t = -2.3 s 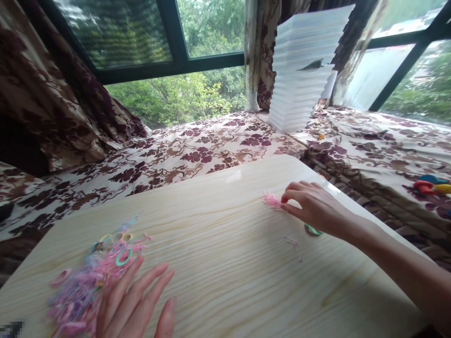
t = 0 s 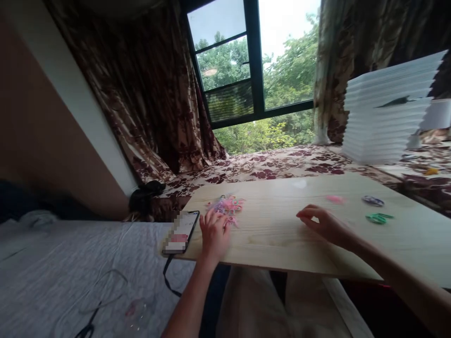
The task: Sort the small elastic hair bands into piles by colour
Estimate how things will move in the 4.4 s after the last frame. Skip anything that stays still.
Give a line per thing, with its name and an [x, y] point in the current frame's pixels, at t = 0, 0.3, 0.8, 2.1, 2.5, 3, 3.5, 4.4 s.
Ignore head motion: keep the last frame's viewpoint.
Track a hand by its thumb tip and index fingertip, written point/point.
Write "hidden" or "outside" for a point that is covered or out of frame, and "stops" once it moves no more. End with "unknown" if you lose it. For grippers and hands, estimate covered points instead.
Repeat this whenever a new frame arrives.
small lilac hair band: hidden hidden [237, 225] [239, 224] [241, 225] [300, 221] [354, 222] [348, 220]
left hand: [226, 221]/[230, 218] [219, 222]/[223, 219] [214, 225]/[219, 220] [217, 225]/[221, 222] stops
right hand: [301, 215]/[297, 219] [258, 219]/[251, 222] [247, 226]/[240, 228] [243, 220]/[241, 225] [242, 221]/[243, 228] [300, 217]/[302, 224] [356, 217]/[354, 223] [353, 222]/[343, 220]

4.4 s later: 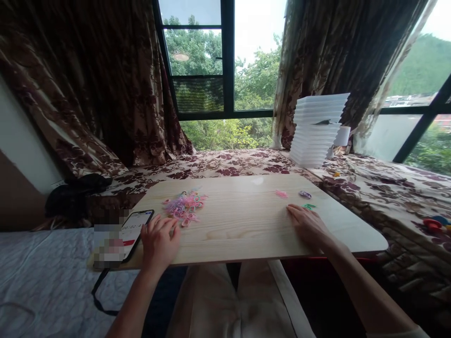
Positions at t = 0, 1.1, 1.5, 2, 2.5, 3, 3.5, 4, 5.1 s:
small pink hair band: hidden hidden hidden hidden [194, 222] [194, 220] [206, 214] [258, 210] [276, 198]
left hand: [175, 224]/[176, 221] [182, 226]/[187, 218] [182, 227]/[189, 221] [180, 226]/[187, 220] stops
right hand: [290, 211]/[283, 210] [211, 218]/[196, 219] [210, 219]/[195, 219] [205, 221]/[194, 226] [196, 221]/[196, 224] [195, 218]/[195, 221] [206, 213]/[208, 220] [255, 208]/[261, 215] [280, 200]/[276, 204]

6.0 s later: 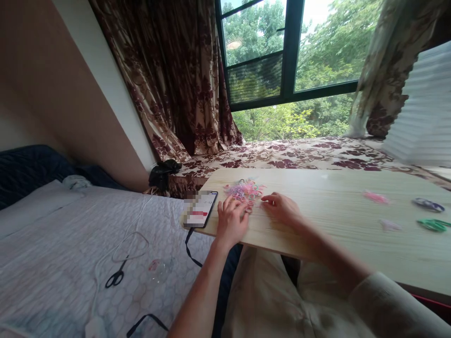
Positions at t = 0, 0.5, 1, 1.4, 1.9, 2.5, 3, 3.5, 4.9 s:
small lilac hair band: [261, 200] [261, 204] [265, 203] [270, 205] [275, 209] [382, 219] [407, 224] hidden hidden
left hand: [245, 213]/[249, 206] [245, 213]/[249, 207] [246, 213]/[249, 207] [246, 212]/[249, 208] [246, 212]/[248, 207] [251, 210]/[256, 206] [254, 206]/[257, 207] [248, 204]/[252, 208] [273, 211]/[275, 215]
right hand: [264, 201]/[261, 201] [267, 200]/[264, 203] [267, 199]/[264, 203] [273, 202]/[269, 206] [276, 205]/[276, 212] [385, 216]/[379, 222] [414, 221]/[404, 224] [294, 215]/[288, 219] [285, 214]/[279, 213]

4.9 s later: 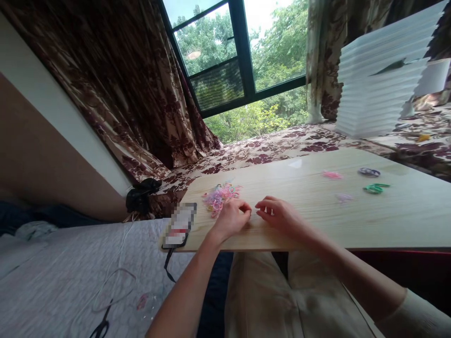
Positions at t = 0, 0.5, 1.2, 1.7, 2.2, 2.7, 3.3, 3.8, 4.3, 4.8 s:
small lilac hair band: [254, 210] [261, 208] [261, 207] [260, 210] [263, 210] [347, 187] [356, 197] hidden hidden hidden
small pink hair band: hidden hidden hidden [248, 216] [250, 209] [265, 208] [270, 215] [271, 214] [267, 211] [268, 211]
left hand: [248, 210]/[250, 213] [234, 204]/[240, 203] [242, 206]/[242, 210] [245, 212]/[249, 217] [248, 208]/[251, 212] [262, 206]/[266, 212] [266, 213]/[270, 217] [268, 213]/[271, 217] [265, 209]/[269, 213] [265, 210]/[270, 211]
right hand: [258, 210]/[254, 211] [263, 206]/[260, 212] [264, 205]/[261, 210] [262, 207]/[259, 215] [265, 206]/[263, 214] [350, 182]/[346, 190] [363, 192]/[360, 199] [347, 171]/[345, 176] [326, 175]/[324, 179] [280, 206]/[273, 204]

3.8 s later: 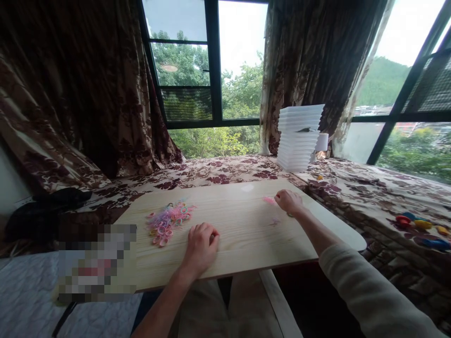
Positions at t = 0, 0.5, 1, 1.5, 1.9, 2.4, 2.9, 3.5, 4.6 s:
small pink hair band: [218, 236] [214, 232] [215, 233] [221, 231] [275, 202] [276, 201] [271, 197] hidden hidden
left hand: [215, 234]/[217, 239] [212, 231]/[216, 235] [212, 232]/[216, 233] [213, 231]/[218, 232] [210, 229]/[215, 228] [210, 230]/[214, 229] [211, 230]/[215, 230] [193, 226]/[197, 227] [178, 224]/[181, 224]
right hand: [277, 197]/[276, 201] [263, 200]/[262, 203] [225, 227]/[220, 225] [225, 230]/[222, 234] [277, 201]/[274, 203] [284, 203]/[275, 202] [281, 200]/[269, 195] [216, 225]/[209, 228] [216, 225]/[210, 228]

